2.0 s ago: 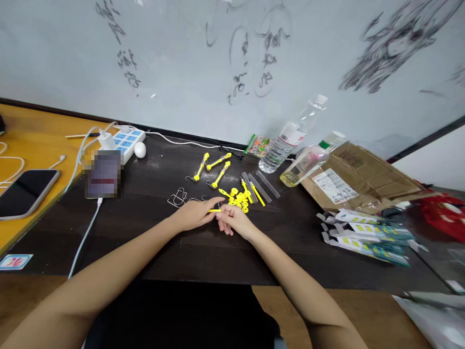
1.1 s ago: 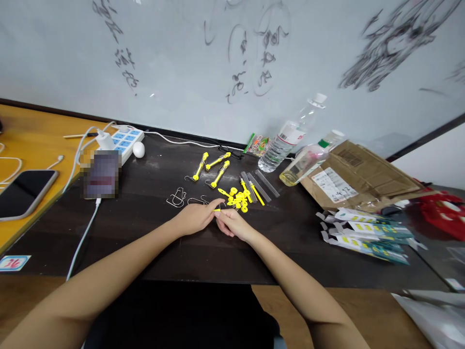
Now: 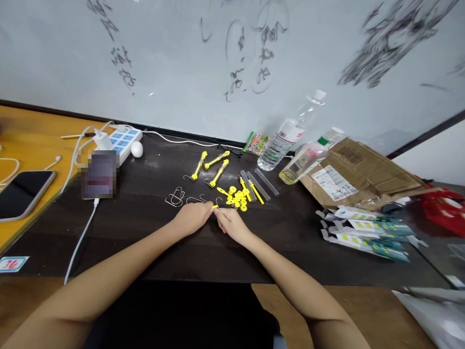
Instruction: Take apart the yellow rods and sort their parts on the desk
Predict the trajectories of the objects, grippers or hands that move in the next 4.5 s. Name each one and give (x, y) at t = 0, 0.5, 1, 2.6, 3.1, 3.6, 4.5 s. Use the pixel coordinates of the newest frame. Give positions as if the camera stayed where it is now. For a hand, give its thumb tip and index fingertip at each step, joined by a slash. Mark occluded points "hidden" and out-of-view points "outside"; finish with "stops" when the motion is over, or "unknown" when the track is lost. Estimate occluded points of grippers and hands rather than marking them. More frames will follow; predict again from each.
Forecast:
yellow inner rod: (214, 207) (214, 206) (214, 206) (187, 180) (194, 185) (195, 185) (204, 198)
yellow ring cap: hidden hidden hidden hidden (196, 198) (200, 193) (207, 196)
left hand: (257, 203)/(253, 207) (256, 203)/(252, 208) (257, 201)/(252, 206) (237, 178)/(239, 188) (245, 183)/(246, 185) (244, 179)/(245, 182) (256, 198)/(257, 192)
right hand: (257, 203)/(265, 220) (260, 202)/(267, 221) (259, 202)/(267, 217) (231, 195)/(230, 193) (248, 196)/(250, 193) (248, 197)/(252, 195) (257, 197)/(261, 194)

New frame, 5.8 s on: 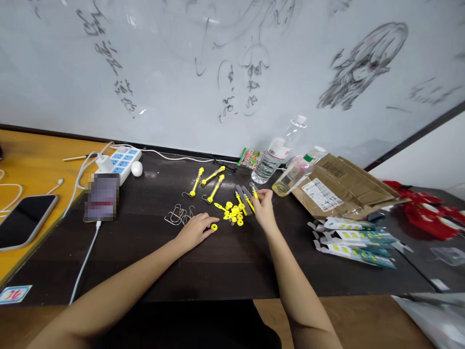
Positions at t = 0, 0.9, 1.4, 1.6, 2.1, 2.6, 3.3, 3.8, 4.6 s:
yellow rod with clear tube and hook: (216, 188) (216, 188) (216, 188) (216, 188) (216, 188) (215, 193) (196, 237) (195, 243) (200, 235)
left hand: (258, 224)/(263, 218) (265, 237)/(273, 237) unknown
right hand: (297, 193)/(301, 187) (283, 200)/(277, 199) unknown

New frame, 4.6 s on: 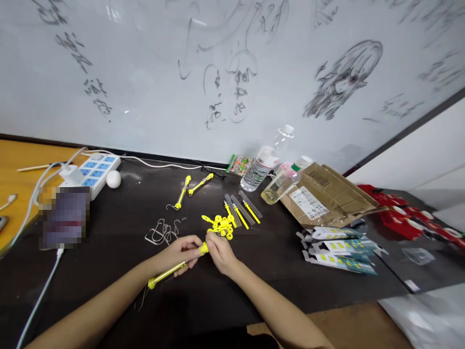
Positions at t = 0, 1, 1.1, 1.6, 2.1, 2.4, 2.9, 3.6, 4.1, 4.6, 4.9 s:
yellow rod with clear tube and hook: (179, 266) (164, 276) (166, 276) (167, 277) (166, 276) (164, 278) (165, 274) (165, 277) (162, 282) (164, 281) (164, 279)
right hand: (253, 235)/(254, 243) (277, 228)/(278, 227) (274, 234)/(274, 233) (263, 231)/(263, 237) (255, 236)/(256, 242) (253, 242)/(252, 239) (251, 239)/(256, 248) (253, 242)/(254, 240) (251, 238)/(255, 247) (255, 238)/(256, 238) (253, 237)/(257, 248)

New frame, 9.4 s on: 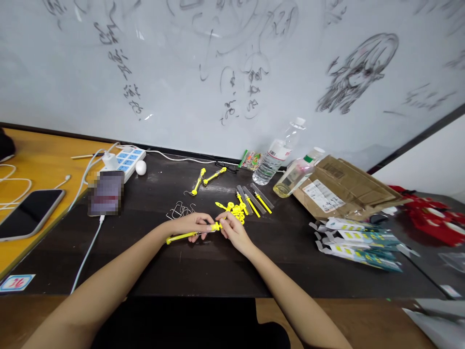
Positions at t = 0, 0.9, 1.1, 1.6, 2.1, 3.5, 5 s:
right hand: (266, 214)/(262, 215) (266, 215)/(264, 214) (267, 218)/(265, 213) (274, 206)/(276, 205) (271, 206)/(267, 206) (265, 215)/(271, 215) (261, 223)/(265, 227)

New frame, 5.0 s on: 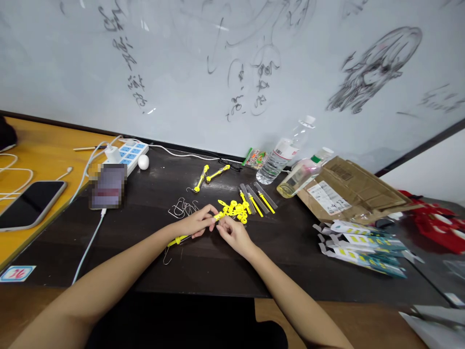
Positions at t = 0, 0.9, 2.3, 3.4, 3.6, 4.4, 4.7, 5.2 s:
yellow rod with clear tube and hook: (196, 231) (198, 230) (198, 230) (213, 219) stops
right hand: (263, 222)/(267, 225) (263, 214)/(264, 220) (266, 210)/(265, 212) (266, 209)/(270, 212) (266, 209)/(270, 212) (262, 216)/(265, 214) (262, 219)/(264, 216) (267, 216)/(267, 217)

